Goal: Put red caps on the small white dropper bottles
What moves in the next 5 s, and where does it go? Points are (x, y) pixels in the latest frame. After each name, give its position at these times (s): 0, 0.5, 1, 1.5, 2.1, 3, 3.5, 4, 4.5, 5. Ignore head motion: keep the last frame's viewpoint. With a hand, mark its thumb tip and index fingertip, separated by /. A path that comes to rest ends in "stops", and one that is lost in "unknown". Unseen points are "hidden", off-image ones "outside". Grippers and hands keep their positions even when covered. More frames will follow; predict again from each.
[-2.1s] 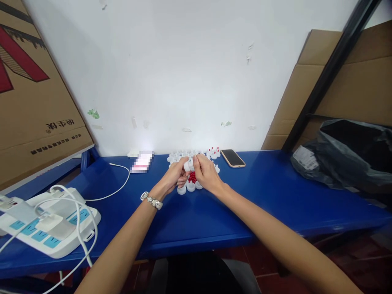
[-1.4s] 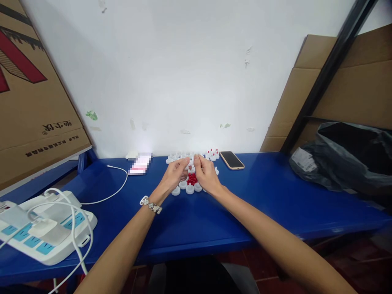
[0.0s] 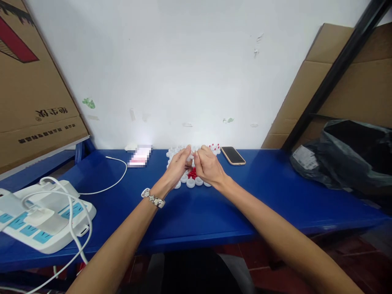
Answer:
white dropper top: (191, 159) (181, 155) (168, 163) (166, 164) (170, 168) hidden hidden hidden hidden hidden
white dropper top: hidden hidden hidden hidden hidden (215, 146) (206, 160) (205, 158) (212, 160) (215, 176)
left hand: (188, 144)/(188, 156) (188, 154)/(187, 153) (174, 165)/(171, 162) (170, 166)/(169, 165) (173, 170)/(171, 167) (207, 147)/(207, 148) (203, 155)/(200, 162) (205, 151)/(201, 162) (199, 162)/(199, 165) (201, 163)/(201, 166)
right hand: (196, 155)/(200, 165) (192, 161)/(196, 167) (188, 161)/(192, 170) (170, 163)/(169, 163) (178, 161)/(179, 162) (217, 145)/(215, 144) (202, 162)/(201, 156) (207, 154)/(206, 157) (211, 160)/(212, 159) (216, 177)/(216, 175)

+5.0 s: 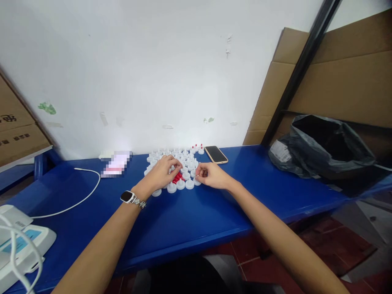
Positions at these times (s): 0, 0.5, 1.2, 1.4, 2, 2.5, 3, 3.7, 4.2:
white dropper top: (197, 180) (199, 166) hidden hidden hidden hidden hidden hidden hidden
white dropper top: hidden (202, 149) (190, 161) (188, 165) (186, 164) (186, 165) (199, 159) (203, 154) hidden
left hand: (182, 167)/(182, 170) (189, 162)/(189, 166) (183, 161)/(181, 165) (184, 166)/(180, 169) (180, 157)/(178, 169) (180, 158)/(177, 168) (181, 169)/(181, 168) (187, 163)/(186, 166) (183, 160)/(182, 165)
right hand: (198, 180)/(197, 178) (202, 151)/(203, 148) (188, 161)/(187, 158) (185, 167)/(185, 163) (184, 165)/(181, 162) (186, 166)/(184, 163) (198, 156)/(198, 156) (203, 153)/(202, 153) (193, 150)/(193, 149)

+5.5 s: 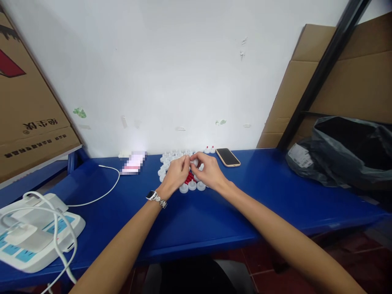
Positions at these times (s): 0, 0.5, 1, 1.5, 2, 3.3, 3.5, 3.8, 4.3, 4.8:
white dropper top: (194, 163) (195, 164) (200, 170) (197, 166) (194, 164) stops
right hand: (192, 165)/(190, 163) (192, 166)/(193, 165) (195, 165)/(199, 170) (194, 154)/(197, 165) (194, 157)/(196, 160) (193, 165)/(192, 164) (194, 160)/(195, 166) (192, 161)/(193, 163) (196, 158)/(194, 161) (194, 156)/(197, 165)

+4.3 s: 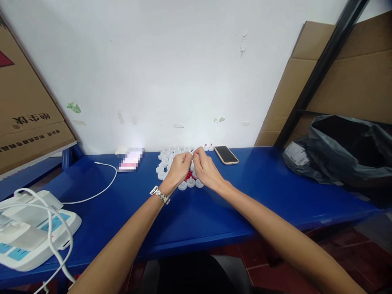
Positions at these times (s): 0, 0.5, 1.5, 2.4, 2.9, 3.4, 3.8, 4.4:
white dropper top: (194, 161) (192, 161) (191, 159) (206, 153) (193, 158) (210, 154) hidden hidden
left hand: (192, 154)/(187, 164) (193, 153)/(189, 165) (188, 155)/(194, 153) (173, 143)/(177, 151) (193, 163)/(191, 156) (201, 155)/(200, 156) (201, 158)/(199, 160) (196, 155)/(194, 148)
right hand: (195, 155)/(193, 158) (193, 153)/(196, 162) (192, 155)/(203, 164) (204, 146)/(204, 158) (193, 156)/(193, 155) (213, 152)/(211, 152) (209, 147)/(208, 148) (198, 142)/(199, 144)

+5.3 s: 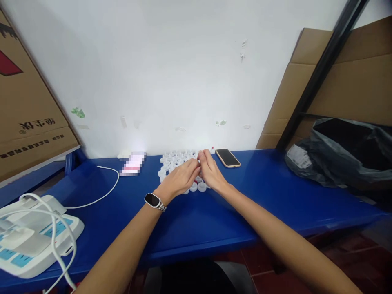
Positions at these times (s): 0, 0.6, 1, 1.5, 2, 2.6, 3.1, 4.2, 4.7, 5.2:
white dropper top: (200, 163) (200, 163) (213, 159) (215, 165) hidden hidden hidden hidden hidden hidden
white dropper top: (213, 151) (213, 151) (213, 151) (213, 151) (213, 150) (207, 150) (198, 159) (211, 154) (208, 156) hidden
left hand: (200, 170)/(199, 174) (191, 167)/(193, 170) (196, 170)/(196, 171) (210, 165)/(208, 169) (213, 156)/(211, 161) (204, 158)/(203, 163) (196, 158)/(193, 161) (193, 173)/(193, 173) (200, 167)/(199, 170) (206, 166)/(207, 161)
right hand: (200, 154)/(199, 162) (199, 157)/(199, 160) (212, 154)/(212, 157) (215, 161)/(215, 163) (213, 150)/(214, 149) (208, 148)/(209, 148) (197, 160)/(194, 159) (212, 152)/(212, 151) (211, 154)/(209, 154) (203, 156)/(201, 154)

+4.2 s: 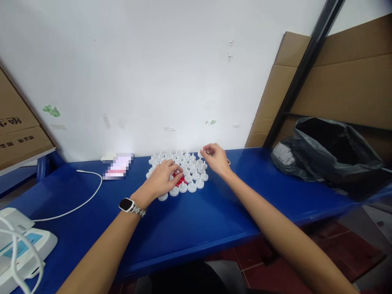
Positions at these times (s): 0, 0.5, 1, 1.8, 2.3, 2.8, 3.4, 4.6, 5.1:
pile of white dropper tops: (178, 172) (178, 172) (178, 172) (177, 170) (178, 167) stops
left hand: (183, 174)/(183, 174) (190, 167)/(189, 171) (196, 167)/(197, 161) (174, 199)/(168, 166) (178, 189)/(170, 163) (178, 185)/(170, 161) (178, 185)/(174, 170) (174, 183)/(172, 184) (176, 190)/(175, 190)
right hand: (202, 152)/(202, 151) (201, 154)/(200, 153) (193, 156)/(191, 154) (178, 194)/(180, 170) (177, 185)/(177, 167) (176, 180)/(176, 165) (181, 177)/(181, 171) (183, 177)/(184, 178) (180, 177)/(182, 179)

